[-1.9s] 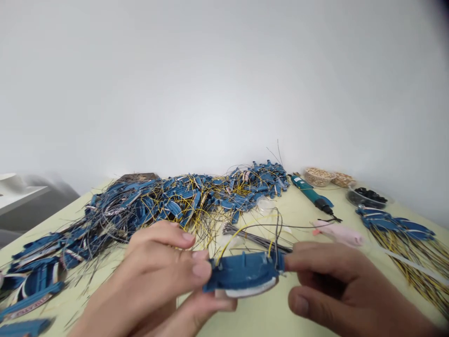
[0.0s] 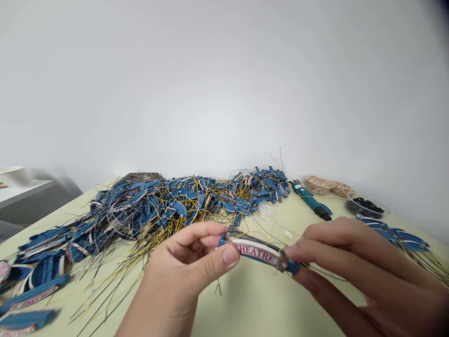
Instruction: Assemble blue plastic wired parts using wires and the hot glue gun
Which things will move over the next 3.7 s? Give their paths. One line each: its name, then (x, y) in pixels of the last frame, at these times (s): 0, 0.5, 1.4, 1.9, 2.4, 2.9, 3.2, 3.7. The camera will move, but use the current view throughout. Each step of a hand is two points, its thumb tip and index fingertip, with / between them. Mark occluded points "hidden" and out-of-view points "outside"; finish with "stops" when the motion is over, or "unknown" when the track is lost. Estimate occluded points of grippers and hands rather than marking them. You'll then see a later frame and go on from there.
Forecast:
blue plastic theatre sign part with wires: (258, 253) (258, 252) (272, 247) (279, 244) (274, 270) (279, 271) (278, 273) (278, 278)

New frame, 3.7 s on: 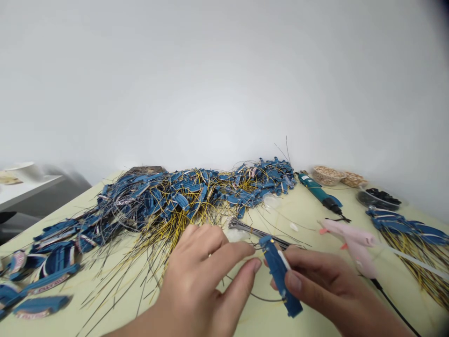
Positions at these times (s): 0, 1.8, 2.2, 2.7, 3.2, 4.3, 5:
blue plastic theatre sign part with wires: (281, 275) (289, 296) (290, 293) (291, 288) (277, 288) (280, 296) (280, 296)
left hand: (248, 258)/(256, 262) (247, 272)/(250, 291) (237, 258)/(245, 270) (240, 273)/(262, 276) (243, 270)/(247, 282) (225, 268)/(233, 271) (232, 290)/(238, 285)
right hand: (277, 277)/(265, 283) (285, 301)/(287, 317) unknown

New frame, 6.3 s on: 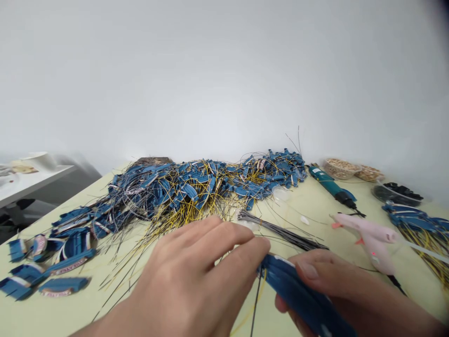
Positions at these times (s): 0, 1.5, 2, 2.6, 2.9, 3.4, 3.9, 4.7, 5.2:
blue plastic theatre sign part with wires: (302, 295) (268, 281) (269, 282) (277, 284) (284, 287) (303, 280) (311, 285) (307, 268) (313, 253)
left hand: (256, 267)/(267, 256) (248, 266)/(249, 267) (252, 261)/(248, 263) (239, 248)/(247, 266) (251, 254)/(257, 268) (258, 267)/(276, 262) (260, 272)/(273, 278) (256, 277)/(277, 278) (272, 283)/(285, 278)
right hand: (287, 262)/(281, 303) (272, 302)/(282, 309) (265, 287)/(289, 311) (264, 261)/(288, 286) (268, 263)/(280, 289) (284, 252)/(284, 286) (290, 253)/(289, 297) (284, 233)/(287, 280) (300, 275)/(285, 234)

